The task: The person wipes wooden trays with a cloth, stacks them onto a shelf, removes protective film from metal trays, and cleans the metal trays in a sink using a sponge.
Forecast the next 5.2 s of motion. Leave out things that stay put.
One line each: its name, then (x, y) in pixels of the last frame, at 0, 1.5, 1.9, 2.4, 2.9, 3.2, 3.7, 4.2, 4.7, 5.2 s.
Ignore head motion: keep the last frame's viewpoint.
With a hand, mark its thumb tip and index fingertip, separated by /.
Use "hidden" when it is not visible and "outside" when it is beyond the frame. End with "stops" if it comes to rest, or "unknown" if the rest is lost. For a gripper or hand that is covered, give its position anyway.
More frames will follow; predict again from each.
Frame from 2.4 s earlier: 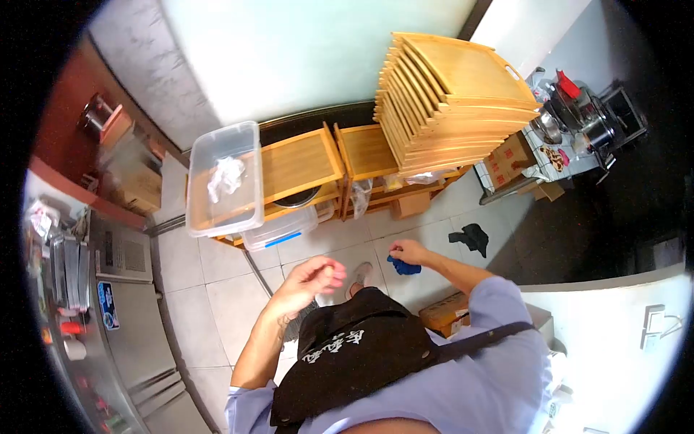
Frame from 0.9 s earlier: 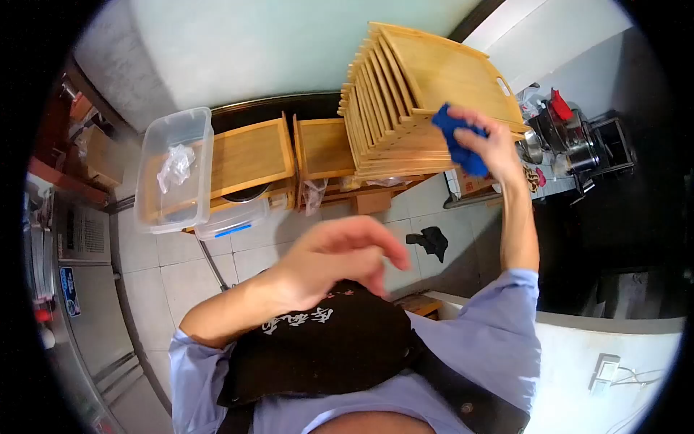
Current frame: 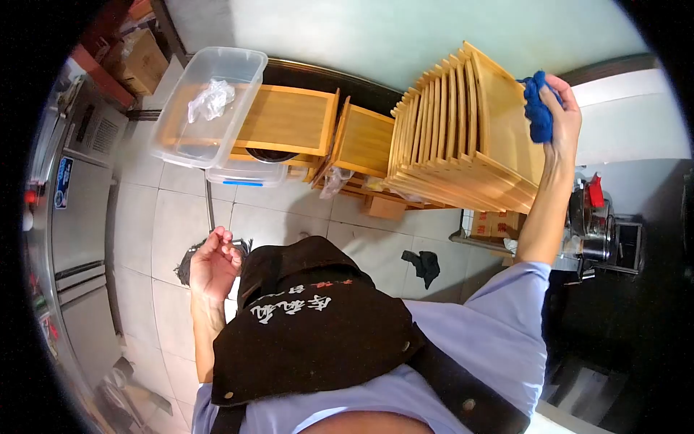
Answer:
blue cloth: (538, 106) (168, 247) (109, 274) (109, 294) (102, 352) (92, 335) (77, 312) (101, 384) (124, 419) outside
left hand: (214, 234)/(219, 230) (156, 364)/(154, 361) (152, 373)/(149, 370) (137, 410)/(135, 408) (157, 420)/(155, 419) (139, 413)/(136, 412) (118, 397)/(117, 396) outside outside outside
right hand: (539, 88)/(540, 80) (156, 242)/(155, 239) (101, 275)/(102, 276) (101, 296)/(103, 294) (98, 355)/(100, 355) (88, 339)/(90, 339) (76, 317)/(79, 319) (101, 390)/(105, 390) (125, 424)/(129, 424) outside

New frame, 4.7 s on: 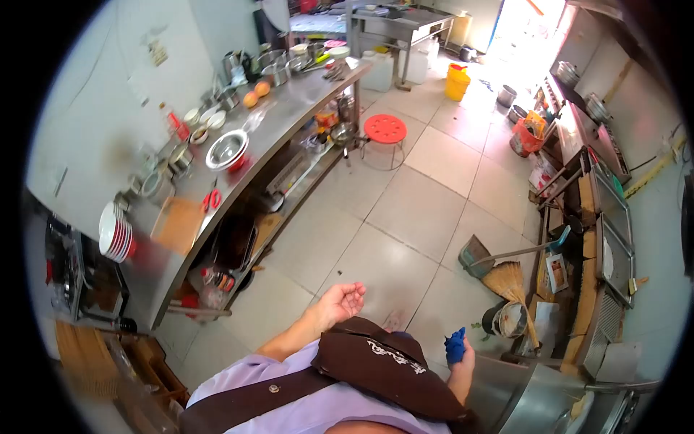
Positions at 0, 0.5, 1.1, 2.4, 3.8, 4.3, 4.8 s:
blue cloth: (454, 347) (490, 224) (505, 159) (513, 88) (510, 50) (494, 38) (480, 23)
left hand: (356, 285)/(360, 284) (403, 204)/(405, 203) (445, 93)/(447, 95) (476, 50)/(477, 49) (483, 34)/(483, 34) (477, 29)/(478, 28) (463, 19)/(464, 19)
right hand: (466, 335)/(458, 332) (494, 220)/(488, 218) (508, 159)/(504, 158) (516, 91)/(514, 91) (511, 52)/(510, 51) (492, 39)/(491, 40) (479, 24)/(478, 24)

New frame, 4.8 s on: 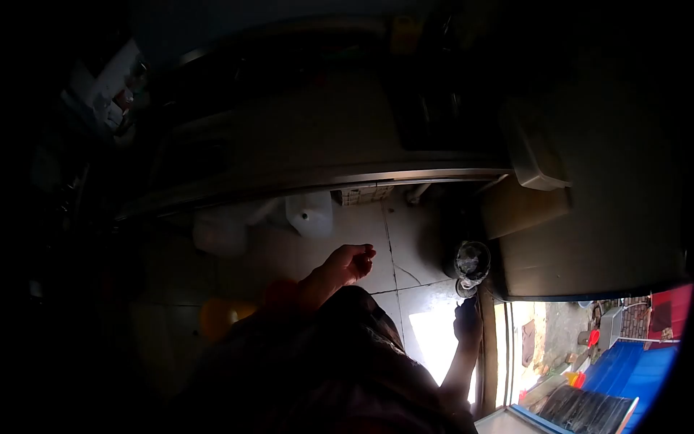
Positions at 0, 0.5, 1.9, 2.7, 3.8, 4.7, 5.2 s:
blue cloth: (465, 317) (481, 160) hidden hidden (447, 143) stops
left hand: (365, 248)/(369, 248) (358, 195)/(363, 193) (301, 97)/(296, 96) (352, 97)/(352, 80) (373, 98)/(375, 87) (403, 97)/(396, 89) (385, 124)/(386, 110)
right hand: (460, 308)/(467, 299) (489, 147)/(485, 143) (376, 89)/(374, 80) (356, 64)/(356, 64) (388, 87)/(388, 88) (399, 99)/(390, 98) (399, 102)/(393, 99)

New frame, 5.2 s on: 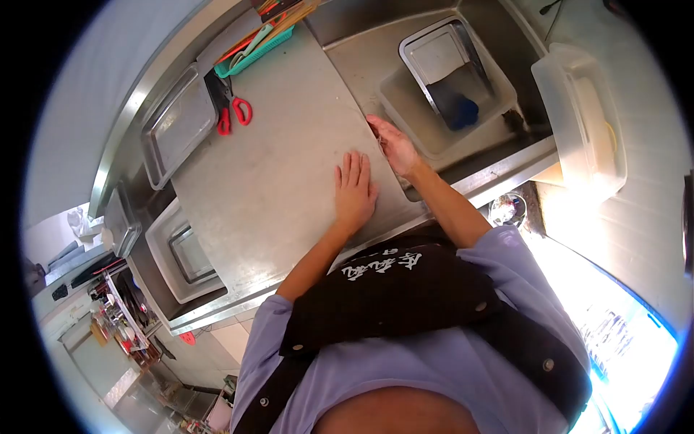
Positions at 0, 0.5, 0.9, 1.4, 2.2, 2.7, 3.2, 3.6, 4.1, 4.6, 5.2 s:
blue cloth: (462, 113) (462, 113) (462, 113) (462, 113) (462, 113) (462, 113) (462, 113) (462, 113) (462, 113) (441, 91) (368, 74)
small metal tray: (447, 73) (447, 73) (447, 73) (447, 73) (447, 73) (447, 73) (447, 73) (447, 73) (447, 73) (447, 73) (408, 94)
translucent plastic wash tub: (447, 97) (447, 97) (447, 97) (447, 97) (447, 97) (449, 100) (441, 95) (437, 105) (428, 100) (420, 104) (428, 101)
left hand: (371, 181)/(363, 155) (360, 151)/(359, 143) (357, 185)/(353, 170) (369, 195)/(362, 173) (363, 192)/(354, 175) (382, 138)/(377, 123) (396, 89)/(387, 70) (383, 96)/(380, 88) (417, 161)/(410, 157) (428, 162)/(418, 159) (398, 128)/(386, 119)
right hand: (380, 127)/(368, 118) (376, 136)/(383, 143) (418, 151)/(413, 158) (546, 214)/(545, 216) (517, 170)/(517, 154) (467, 129)/(472, 129) (470, 124)/(475, 126) (475, 123)/(487, 124) (474, 82)/(476, 75) (437, 102)/(422, 88) (378, 82)/(374, 65)

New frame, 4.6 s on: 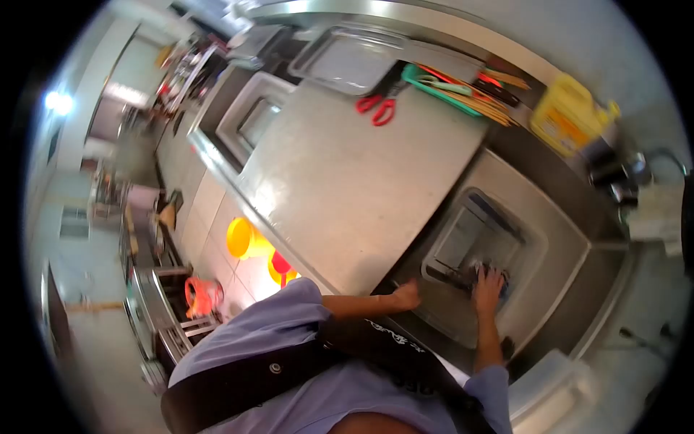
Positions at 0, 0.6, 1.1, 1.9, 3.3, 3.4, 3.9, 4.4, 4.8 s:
blue cloth: (493, 280) (470, 210) (507, 253) (481, 278) (485, 291) stops
large metal tray: (347, 60) (347, 60) (347, 60) (347, 60) (334, 82) (327, 102) (341, 211) (356, 224) (356, 224)
left hand: (420, 299)/(420, 288) (432, 261)/(435, 248) (429, 260)/(431, 248) (424, 249)/(426, 243) (301, 96)/(305, 97) (290, 121)/(295, 121) (298, 236)/(307, 233) (270, 233)/(278, 238) (342, 184)/(343, 170)
right hand: (481, 282)/(487, 262) (465, 224)/(480, 213) (492, 263)/(504, 256) (468, 292)/(477, 282) (399, 239)/(418, 242) (400, 240)/(418, 242) (361, 222)/(366, 189) (348, 232)/(349, 226) (357, 245)/(361, 241)

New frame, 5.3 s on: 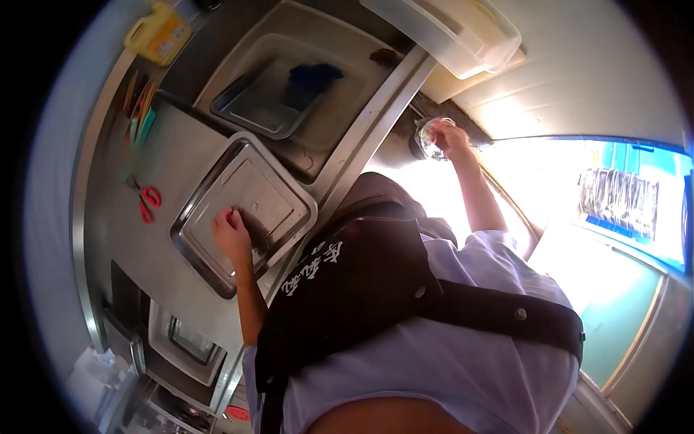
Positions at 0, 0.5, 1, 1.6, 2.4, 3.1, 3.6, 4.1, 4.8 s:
left hand: (237, 212)/(231, 211) (251, 198)/(250, 192) (245, 219)/(240, 214) (219, 241)/(206, 239) (235, 179)/(232, 179) (224, 220)/(220, 225) (262, 189)/(266, 186) (202, 280)/(199, 285) (188, 282)/(184, 278)
right hand: (434, 124)/(433, 121) (487, 129)/(493, 133) (323, 140)/(315, 132) (306, 143)/(300, 140) (412, 114)/(405, 106) (280, 173)/(272, 174) (269, 180)/(265, 177) (465, 129)/(469, 124) (286, 180)/(292, 165)

